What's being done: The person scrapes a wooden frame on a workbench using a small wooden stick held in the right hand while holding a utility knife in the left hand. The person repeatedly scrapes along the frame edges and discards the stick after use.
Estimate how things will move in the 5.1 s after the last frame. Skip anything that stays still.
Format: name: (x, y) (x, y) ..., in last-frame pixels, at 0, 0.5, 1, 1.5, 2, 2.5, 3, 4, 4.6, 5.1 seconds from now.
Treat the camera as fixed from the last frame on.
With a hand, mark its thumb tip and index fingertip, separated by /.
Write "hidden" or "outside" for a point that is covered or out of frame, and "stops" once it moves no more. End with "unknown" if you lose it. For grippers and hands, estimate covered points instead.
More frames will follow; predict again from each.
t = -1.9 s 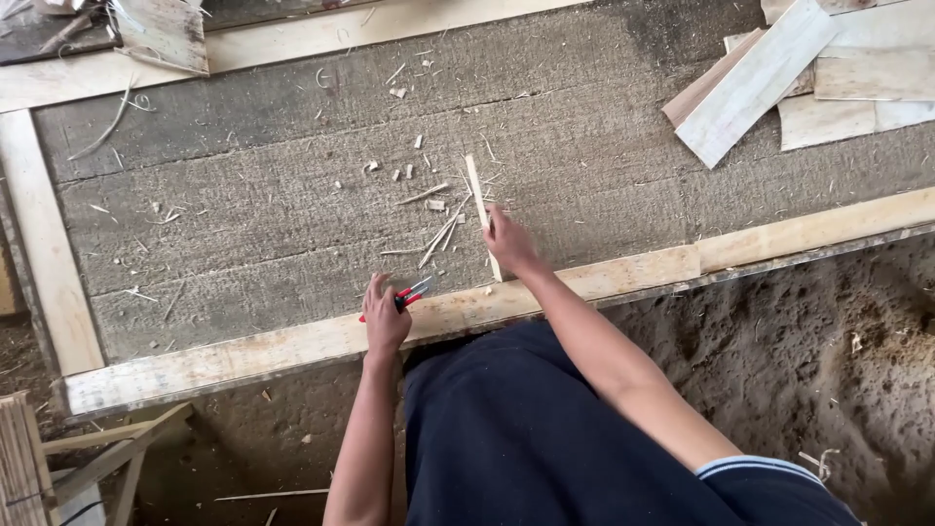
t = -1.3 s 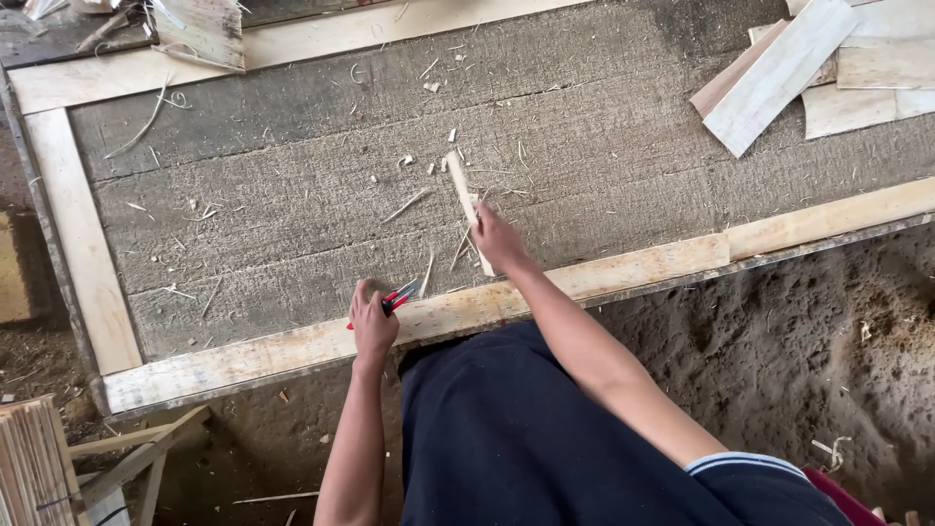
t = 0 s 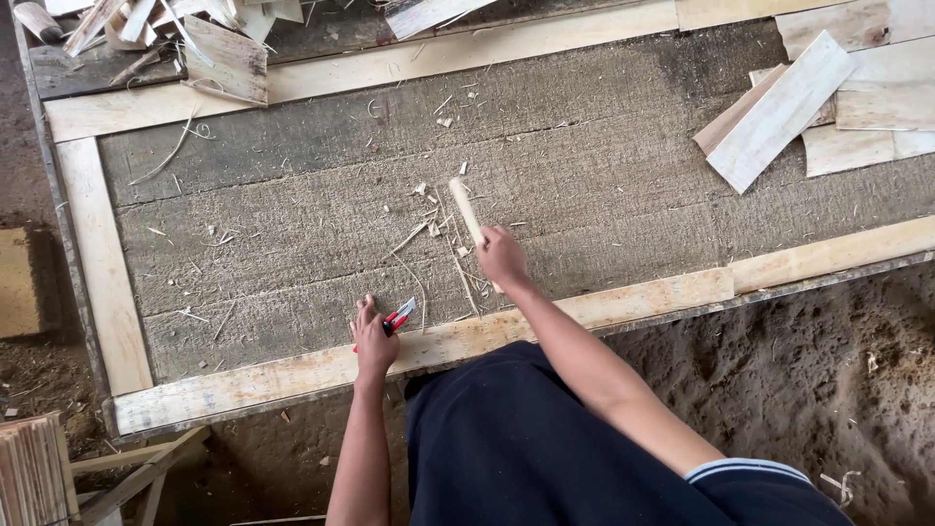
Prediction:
thin pale wooden stick: (476, 234) (485, 237) (491, 195) (534, 155) (495, 131) (434, 126) (442, 132) (563, 180) (573, 215) (576, 224)
right hand: (479, 247)/(475, 235) (486, 248)/(485, 242) (488, 218)/(489, 210) (532, 165)/(537, 152) (491, 134)/(497, 124) (434, 132)/(434, 128) (446, 140)/(435, 127) (560, 186)/(562, 175) (572, 224)/(569, 208) (572, 238)/(575, 223)

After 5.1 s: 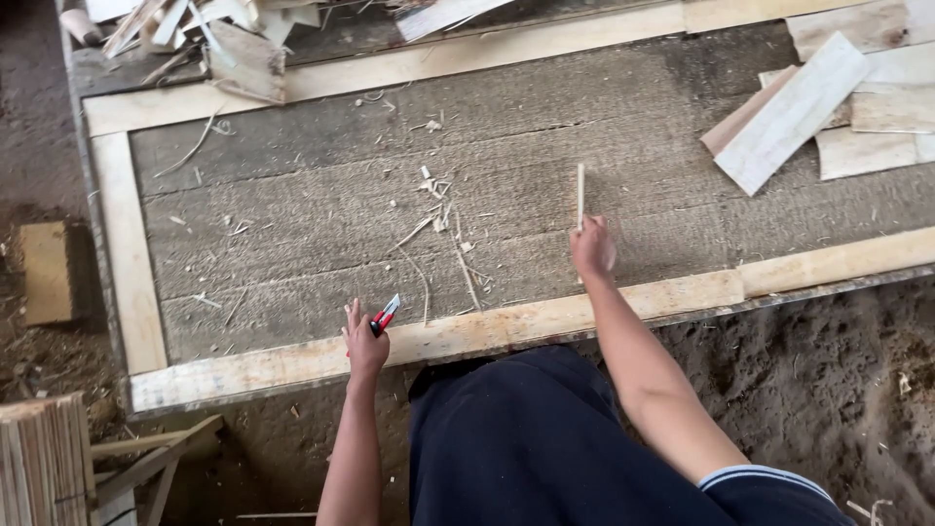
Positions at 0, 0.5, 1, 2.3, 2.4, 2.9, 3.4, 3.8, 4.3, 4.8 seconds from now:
thin pale wooden stick: (580, 221) (423, 236) (509, 246) (424, 234) (455, 229) (370, 255) (463, 217) (395, 209) (452, 155) (402, 141)
red and black utility knife: (380, 320) (332, 341) (290, 304) stops
wood shavings and splinters: (441, 225) (418, 232) (402, 238) (402, 238) (402, 238) (368, 243) stops
left hand: (383, 335)/(380, 326) (332, 355)/(327, 335) (298, 312)/(279, 311) stops
right hand: (576, 234)/(580, 220) (428, 254)/(426, 240) (507, 259)/(512, 255) (416, 252)/(419, 243) (451, 242)/(453, 232) (367, 269)/(369, 254) (456, 228)/(464, 210) (397, 222)/(396, 202) (450, 167)/(454, 149) (403, 154)/(404, 137)

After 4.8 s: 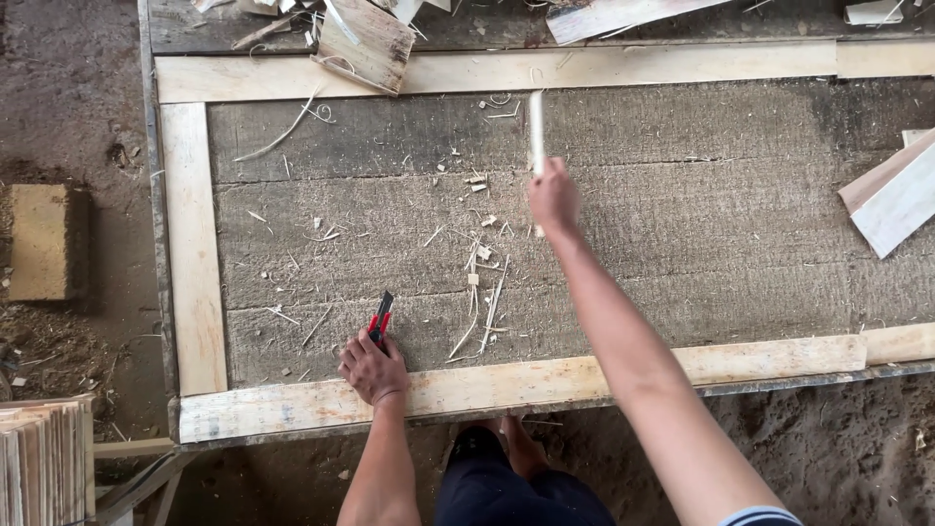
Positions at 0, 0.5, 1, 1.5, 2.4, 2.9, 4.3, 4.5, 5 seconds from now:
thin pale wooden stick: (538, 164) (578, 107) (476, 153) (469, 156) (599, 224) (531, 256) (487, 297) (473, 293) (493, 258)
red and black utility knife: (378, 324) (381, 325) (378, 328) (379, 325) (379, 325) (378, 325) (346, 331) (274, 333) (176, 339)
wood shavings and splinters: (479, 267) (479, 267) (479, 267) (479, 267) (479, 267) (479, 267) (457, 277) (450, 272) (437, 280)
left hand: (385, 337)/(365, 333) (387, 337)/(366, 331) (386, 337)/(364, 333) (386, 336)/(366, 332) (385, 340)/(367, 334) (386, 341)/(367, 336) (358, 341)/(341, 334) (291, 344)/(274, 335) (187, 344)/(164, 344)
right hand: (538, 179)/(539, 159) (580, 114)/(575, 119) (483, 166)/(477, 154) (477, 177)/(471, 160) (595, 244)/(601, 222) (532, 269)/(530, 253) (489, 322)/(491, 301) (470, 315)/(474, 294) (489, 276)/(493, 252)

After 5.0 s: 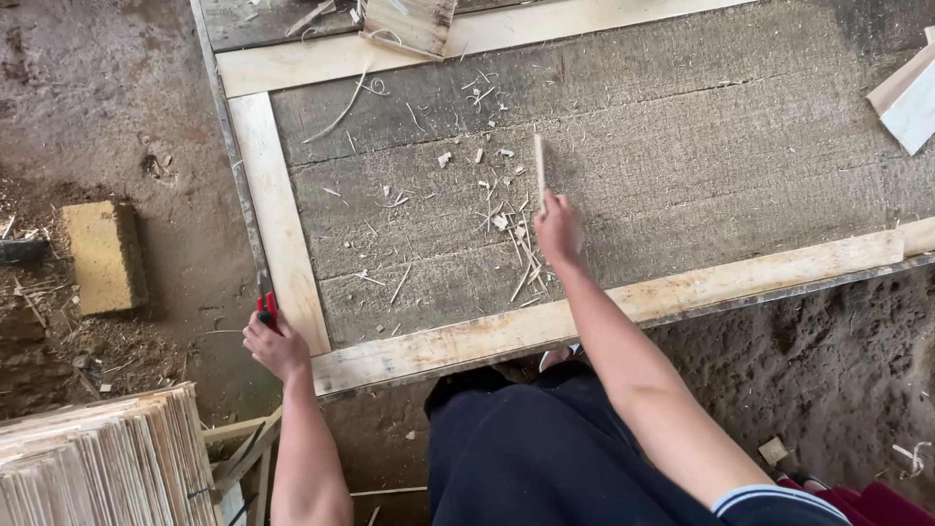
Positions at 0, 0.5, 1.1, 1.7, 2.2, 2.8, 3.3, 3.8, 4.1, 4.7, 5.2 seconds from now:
thin pale wooden stick: (542, 196) (530, 178) (551, 111) (481, 98) (462, 113) (451, 47) (403, 32) (470, 67) (480, 101) (408, 111) (396, 123)
red and black utility knife: (267, 308) (259, 293) stops
squarish wood veneer offcut: (408, 23) (408, 23) (408, 23) (408, 23) (381, 38) (388, 43) (343, 61) outside stops
left hand: (278, 312)/(258, 314) (268, 296)/(256, 303) stops
right hand: (541, 213)/(541, 191) (527, 196)/(530, 175) (546, 130)/(553, 107) (483, 116)/(481, 98) (472, 131)/(464, 115) (418, 67)/(444, 58) (385, 46)/(385, 49) (473, 67)/(466, 77) (480, 103)/(478, 91) (407, 113)/(402, 103) (403, 136)/(397, 127)

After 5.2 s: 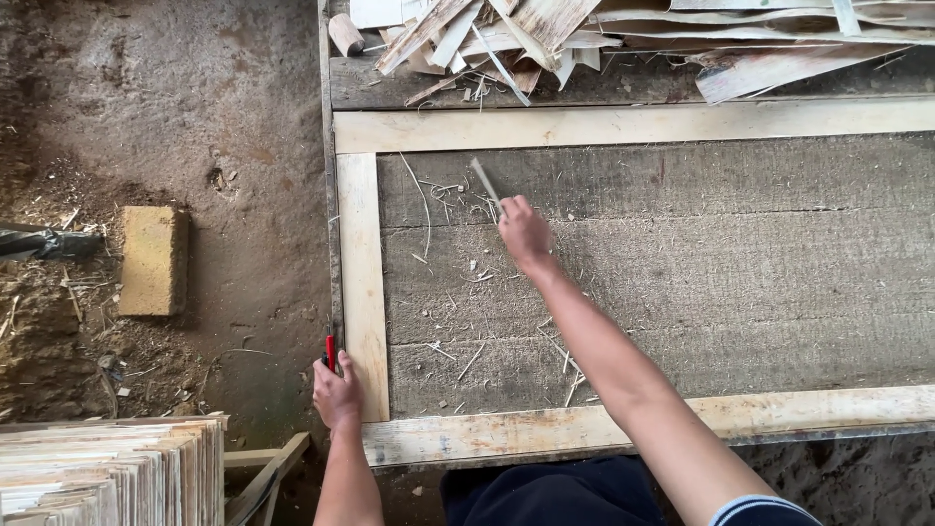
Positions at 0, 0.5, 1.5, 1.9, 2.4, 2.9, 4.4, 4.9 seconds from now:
thin pale wooden stick: (498, 206) (594, 205) (540, 261) (596, 276) (583, 289) (574, 236) (713, 275) (634, 288)
wood shavings and splinters: (555, 333) (555, 333) (544, 321) (524, 330) stops
right hand: (504, 220)/(498, 210) (593, 209)/(593, 195) (543, 272)/(533, 254) (593, 277)/(597, 260) (578, 293)/(584, 275) (570, 242)/(577, 222) (706, 270)/(716, 260) (633, 291)/(637, 275)

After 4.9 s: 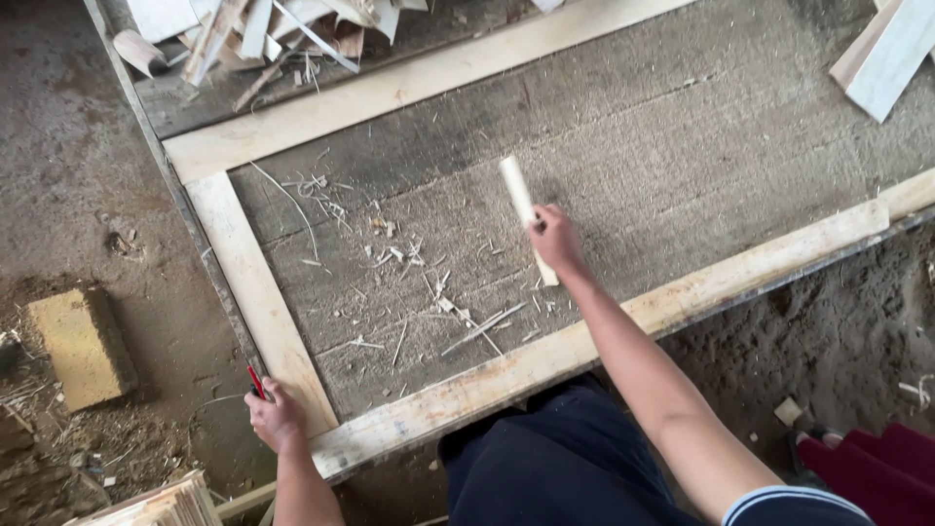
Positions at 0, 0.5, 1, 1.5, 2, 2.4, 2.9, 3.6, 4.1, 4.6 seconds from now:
thin pale wooden stick: (529, 221) (502, 259) (577, 241) (584, 251) (573, 253) (552, 247) (536, 258) (574, 251) (569, 241) (458, 293)
right hand: (529, 225)/(529, 207) (499, 267)/(497, 258) (572, 261)/(580, 243) (585, 273)/(587, 266) (574, 278)/(575, 272) (556, 276)/(558, 269) (537, 288)/(542, 281) (568, 278)/(573, 271) (569, 269)/(575, 261) (466, 318)/(470, 313)

